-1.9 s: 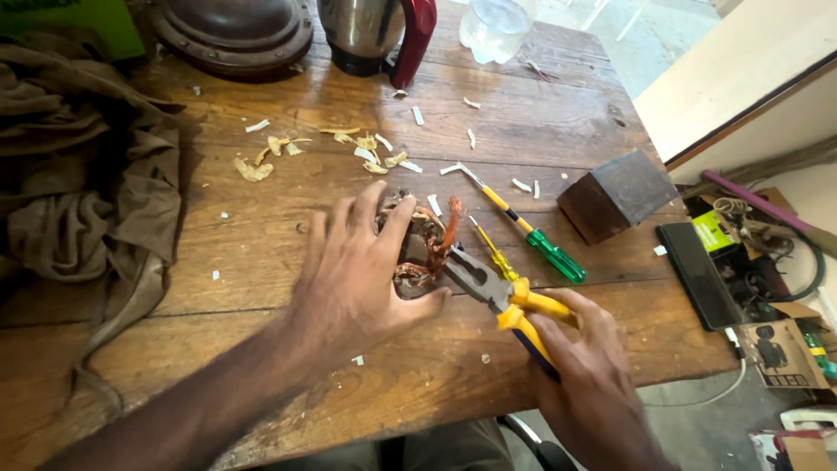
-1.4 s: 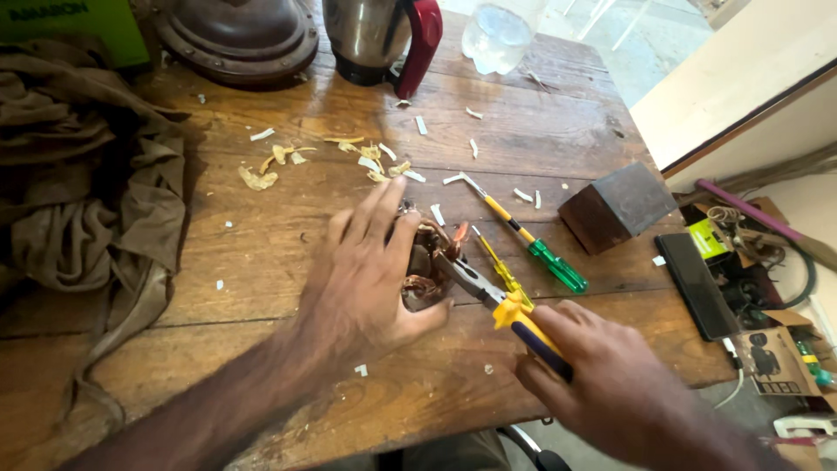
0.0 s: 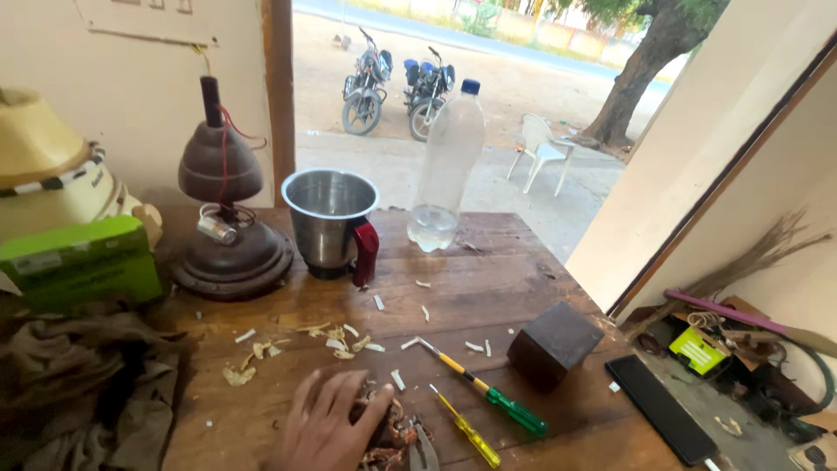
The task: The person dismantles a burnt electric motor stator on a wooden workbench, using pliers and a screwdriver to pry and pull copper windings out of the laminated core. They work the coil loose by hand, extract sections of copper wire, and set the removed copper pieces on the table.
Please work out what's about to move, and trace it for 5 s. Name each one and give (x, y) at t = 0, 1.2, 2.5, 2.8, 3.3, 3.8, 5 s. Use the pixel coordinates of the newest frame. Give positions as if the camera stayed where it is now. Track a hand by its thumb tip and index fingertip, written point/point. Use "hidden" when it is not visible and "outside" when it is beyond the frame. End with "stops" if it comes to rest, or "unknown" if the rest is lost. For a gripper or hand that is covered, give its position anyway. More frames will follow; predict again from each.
motor stator with copper windings: (382, 432) (379, 453) (381, 443) (388, 445) (389, 449) (387, 447) (394, 449)
yellow-handled pliers: (422, 454) hidden (475, 454) (475, 468) outside outside outside
bundle of copper wire: hidden hidden (404, 399) (415, 406) (416, 439) (422, 425) (429, 421)
left hand: (373, 438)/(383, 385) outside/(381, 387) outside/(377, 375) outside/(379, 378) outside/(380, 390) outside/(381, 383) outside/(391, 383)

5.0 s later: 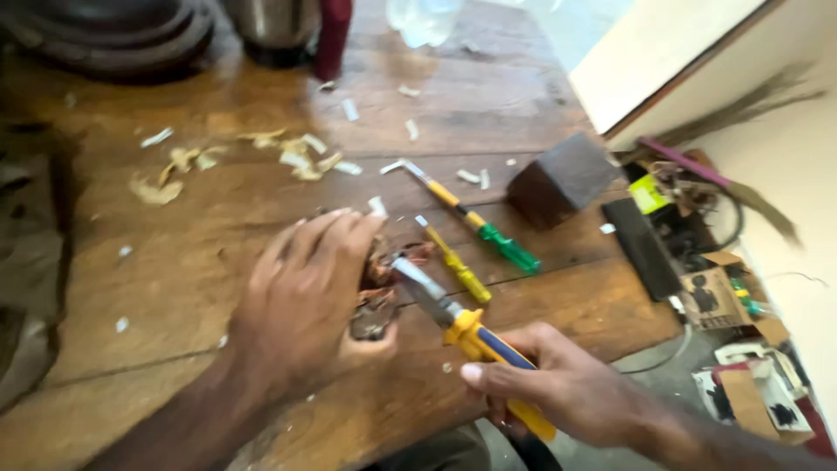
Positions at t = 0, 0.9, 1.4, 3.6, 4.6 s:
yellow-handled pliers: (460, 324) (471, 298) (459, 293) (449, 257) (455, 292)
bundle of copper wire: (409, 254) (407, 225) (406, 230) (260, 290) (385, 238)
left hand: (391, 326)/(372, 214) (389, 329)/(364, 210) (395, 327)/(362, 203) (377, 313)/(362, 222) (383, 325)/(370, 199)
right hand: (474, 376)/(493, 394) (488, 357)/(500, 353) (495, 350)/(495, 306) (468, 249)/(474, 238) (483, 358)/(478, 366)

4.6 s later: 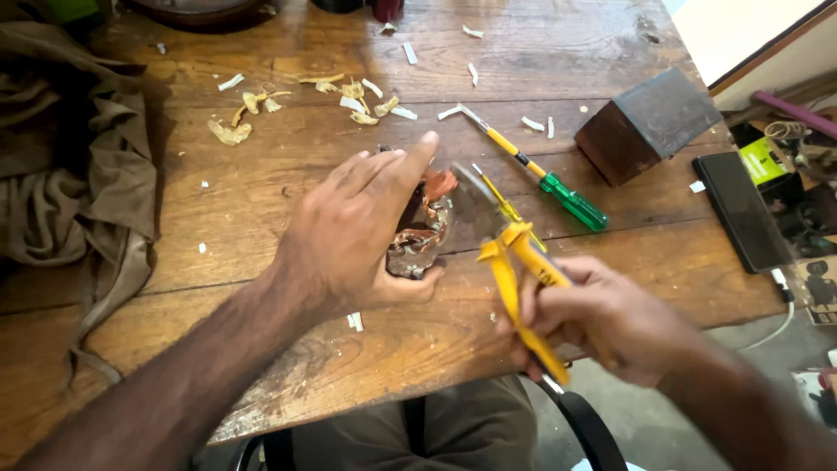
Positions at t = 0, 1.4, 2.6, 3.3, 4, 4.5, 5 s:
motor stator with copper windings: (417, 225) (390, 197) (346, 164) (361, 174) (361, 175) (378, 180) (389, 182)
yellow-handled pliers: (507, 235) (535, 192) stops
green-handled screwdriver: (538, 171) (538, 171) (538, 171) (538, 171) (544, 168) (633, 172) (502, 244)
bundle of copper wire: (439, 184) (437, 203) (484, 275) (521, 95) (508, 111) stops
left hand: (434, 272)/(425, 140) (403, 224)/(378, 202) (366, 189)/(343, 173) (363, 201)/(350, 201) (390, 235)/(339, 198) (400, 234)/(367, 151) (408, 236)/(385, 124)
right hand: (536, 313)/(530, 321) (473, 237)/(473, 191) (472, 275)/(468, 258) (525, 120)/(554, 60) (541, 140)/(554, 136) (659, 198)/(664, 169) (538, 296)/(524, 232)

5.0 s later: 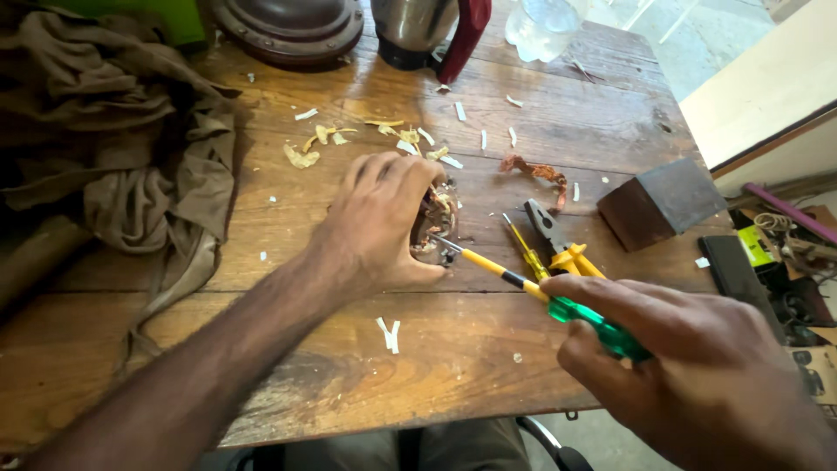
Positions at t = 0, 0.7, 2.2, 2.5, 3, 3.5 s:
motor stator with copper windings: (430, 220) (429, 218) (432, 179) (429, 190) (406, 206) (429, 224)
green-handled screwdriver: (534, 289) (513, 294) (526, 229) (511, 256) (534, 305) (524, 277)
left hand: (439, 271)/(436, 169) (439, 273)/(432, 161) (436, 228)/(407, 188) (426, 233)/(408, 190) (425, 267)/(422, 154) (455, 267)/(436, 169)
right hand: (565, 341)/(555, 281) (524, 343)/(529, 302) (518, 260)/(492, 223) (504, 282)/(486, 243) (530, 329)/(516, 293) (561, 317)/(568, 284)

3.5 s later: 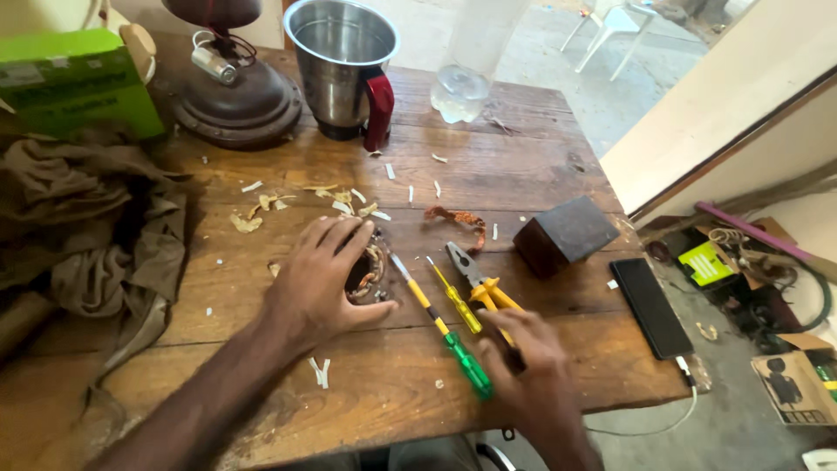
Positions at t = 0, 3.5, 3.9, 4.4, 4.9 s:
motor stator with copper windings: (364, 271) (380, 283) (373, 290) (368, 275) (363, 269)
yellow-handled pliers: (484, 288) (439, 330) (429, 330) (430, 305) (424, 309)
left hand: (389, 306)/(366, 223) (380, 286)/(377, 281) (381, 335)/(371, 242) (386, 314)/(357, 228) (380, 316)/(372, 228)
right hand: (484, 344)/(488, 314) (461, 354)/(451, 350) (445, 385)/(454, 391) (444, 348)/(461, 319) (442, 361)/(460, 340)

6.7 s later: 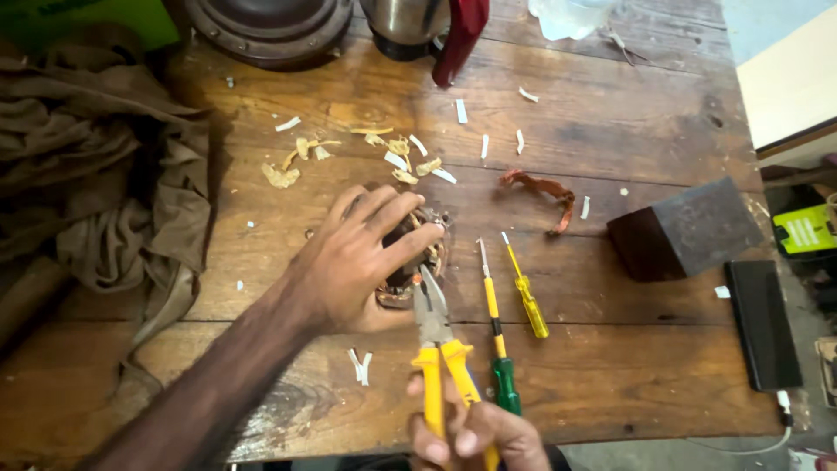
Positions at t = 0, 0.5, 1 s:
motor stator with copper windings: (411, 258) (412, 253) (420, 238)
yellow-handled pliers: (439, 351) (470, 326) (472, 311)
left hand: (416, 309)/(435, 228) (425, 310)/(440, 223) (427, 290)/(440, 208)
right hand: (471, 444)/(413, 390) (473, 385)/(461, 372) (469, 360)/(493, 311)

